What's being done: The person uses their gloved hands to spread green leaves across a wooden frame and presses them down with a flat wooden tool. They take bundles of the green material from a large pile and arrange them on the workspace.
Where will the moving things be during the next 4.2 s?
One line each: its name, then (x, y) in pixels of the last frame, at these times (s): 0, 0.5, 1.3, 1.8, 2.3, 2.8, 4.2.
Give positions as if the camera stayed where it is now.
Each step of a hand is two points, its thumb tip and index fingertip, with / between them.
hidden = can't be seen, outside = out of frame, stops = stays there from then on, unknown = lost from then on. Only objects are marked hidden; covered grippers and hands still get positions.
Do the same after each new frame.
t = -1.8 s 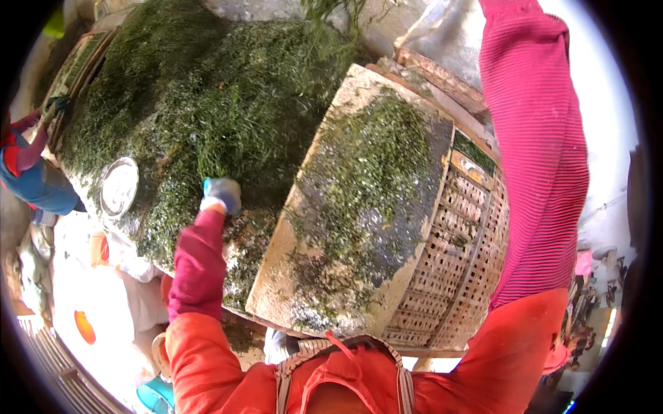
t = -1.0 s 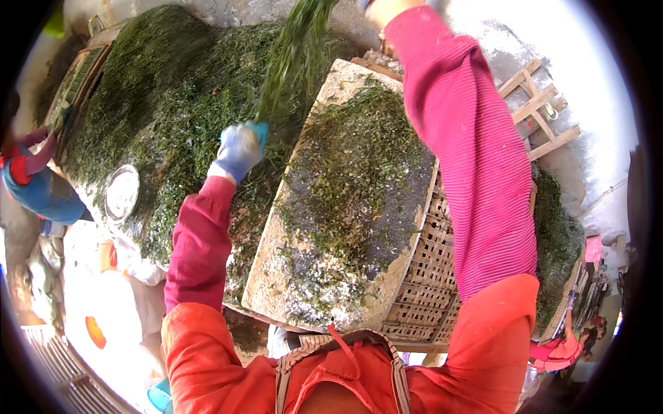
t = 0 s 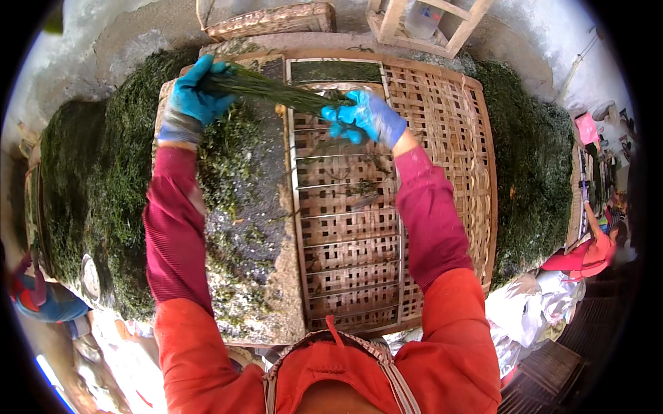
bundle of green leaf strands: (271, 89) (351, 113) (359, 116) (394, 109) (396, 112) (315, 119) (359, 115)
left hand: (203, 65)/(218, 65) (319, 110)/(303, 80) (276, 129)/(292, 107) (330, 146)/(322, 125) (333, 141)/(326, 117) (269, 128)/(260, 93) (246, 137)/(239, 122)
right hand: (331, 113)/(327, 111) (397, 110)/(399, 111) (217, 195)/(194, 171) (248, 79)/(224, 70) (347, 136)/(337, 115) (343, 134)/(336, 121) (287, 128)/(288, 117)

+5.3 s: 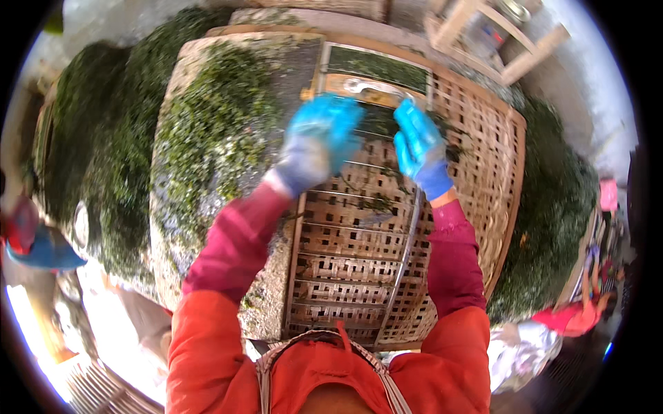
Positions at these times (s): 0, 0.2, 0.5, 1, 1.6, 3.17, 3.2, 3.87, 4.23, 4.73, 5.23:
flat wooden press with metal handle: (373, 91) (373, 91) (373, 91) (373, 91) (373, 91) (373, 91) (373, 91) (387, 95) (375, 106) (355, 124) (355, 124)
bundle of green leaf strands: (377, 121) (423, 131) (395, 128) (387, 123) (353, 117) (363, 117) (369, 120) (355, 97) stops
bundle of green leaf strands: hidden hidden hidden hidden hidden hidden hidden hidden hidden (135, 149) (98, 159)
left hand: (350, 145)/(352, 115) (356, 141)/(357, 121) (366, 141)/(367, 119) (360, 141)/(361, 115) (414, 162)/(407, 135) (334, 139)/(332, 104) (334, 136)/(332, 101) (349, 88)/(352, 82) (359, 127)/(358, 107) (152, 176)/(144, 156) (83, 167)/(81, 153)
right hand: (401, 135)/(401, 117) (365, 127)/(359, 113) (228, 170)/(205, 159) (414, 134)/(398, 116) (422, 133)/(421, 118) (377, 149)/(378, 120) (383, 148)/(384, 118) (441, 99)/(443, 90) (397, 93)/(399, 77) (423, 284)/(432, 271) (344, 201)/(354, 184)

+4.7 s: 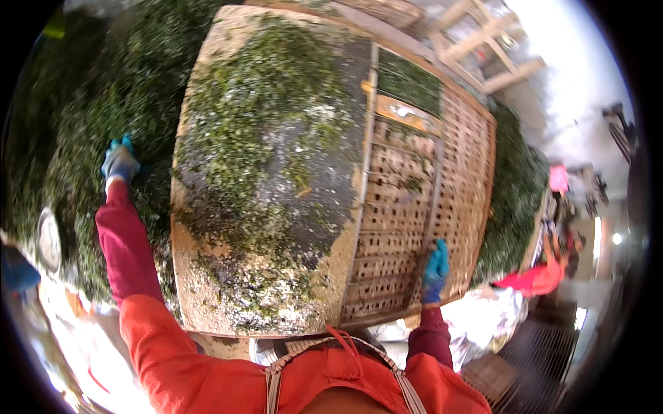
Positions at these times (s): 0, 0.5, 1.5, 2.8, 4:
bundle of green leaf strands: (120, 129) (87, 133) (112, 162) (122, 80) (209, 234)
left hand: (139, 163)/(129, 138) (65, 142)/(63, 123) (67, 161)/(58, 163) (146, 191)/(146, 173) (197, 305)/(227, 291)
right hand: (436, 255)/(441, 243) (393, 184)/(398, 170) (136, 120)/(139, 120) unknown

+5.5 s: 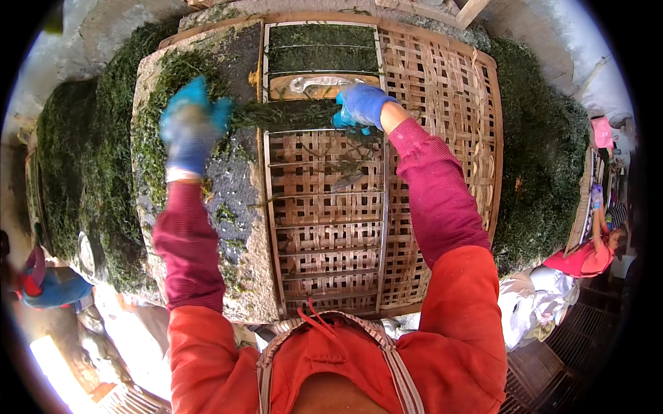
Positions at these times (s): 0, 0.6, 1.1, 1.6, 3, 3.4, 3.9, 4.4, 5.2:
bundle of green leaf strands: (285, 114) (324, 115) (363, 114) (379, 112) (377, 118) (355, 115) (333, 115) (348, 114) (305, 115)
left hand: (224, 104)/(200, 91) (303, 138)/(303, 116) (286, 111)/(306, 101) (310, 153)/(310, 141) (355, 101)/(360, 88) (244, 94)/(230, 76) (312, 137)/(307, 116) (312, 141)/(314, 116) (380, 143)/(373, 118)
right hand: (346, 113)/(345, 110) (352, 134)/(341, 114) (169, 189)/(149, 152) (212, 111)/(180, 107) (282, 142)/(280, 132) (289, 134)/(283, 123) (355, 132)/(347, 118) (246, 133)/(222, 128) (380, 107)/(381, 101)

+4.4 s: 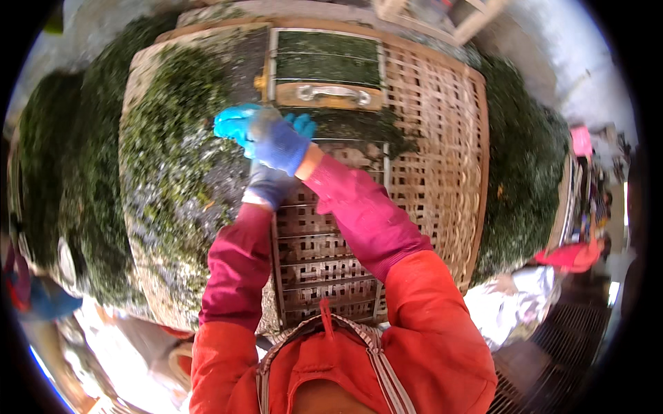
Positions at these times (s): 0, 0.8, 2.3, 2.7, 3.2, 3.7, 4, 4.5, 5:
flat wooden press with metal handle: (329, 96) (329, 96) (329, 96) (329, 96) (329, 96) (329, 96) (329, 96) (329, 96) (334, 115)
bundle of green leaf strands: (347, 125) (307, 124) (314, 124) (314, 124) (314, 124) (314, 124) (297, 122) (333, 137) (333, 137)
left hand: (309, 150)/(311, 125) (377, 155)/(371, 130) (286, 146)/(296, 110) (259, 121)/(248, 105) (227, 140)/(216, 114) (322, 134)/(321, 111) (362, 155)/(357, 131) (305, 117)/(301, 90) (305, 107)/(311, 88)
right hand: (245, 139)/(220, 132) (379, 119)/(379, 114) (311, 120)/(321, 70) (348, 150)/(343, 111) (282, 110)/(275, 78) (398, 103)/(387, 79) (378, 148)/(367, 133) (338, 149)/(348, 130) (394, 105)/(393, 98)

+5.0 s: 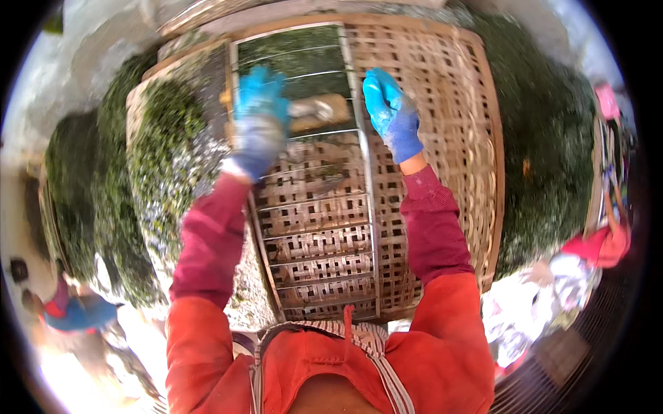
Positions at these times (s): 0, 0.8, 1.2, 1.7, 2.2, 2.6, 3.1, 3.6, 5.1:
bundle of green leaf strands: hidden (128, 191) (107, 213) (58, 216) (99, 214) (53, 216) (46, 153) (32, 154) (287, 154)
left hand: (282, 109)/(283, 91) (147, 208)/(142, 193) (103, 218)/(88, 208) (48, 235)/(42, 206) (113, 241)/(106, 237) (65, 221)/(61, 197) (159, 240)/(163, 240) (161, 228)/(142, 199) (236, 173)/(214, 145)
right hand: (369, 89)/(366, 82) (350, 221)/(354, 199) (222, 210)/(218, 187) (127, 203)/(127, 184) (93, 192)/(94, 188) (30, 204)/(30, 207) unknown

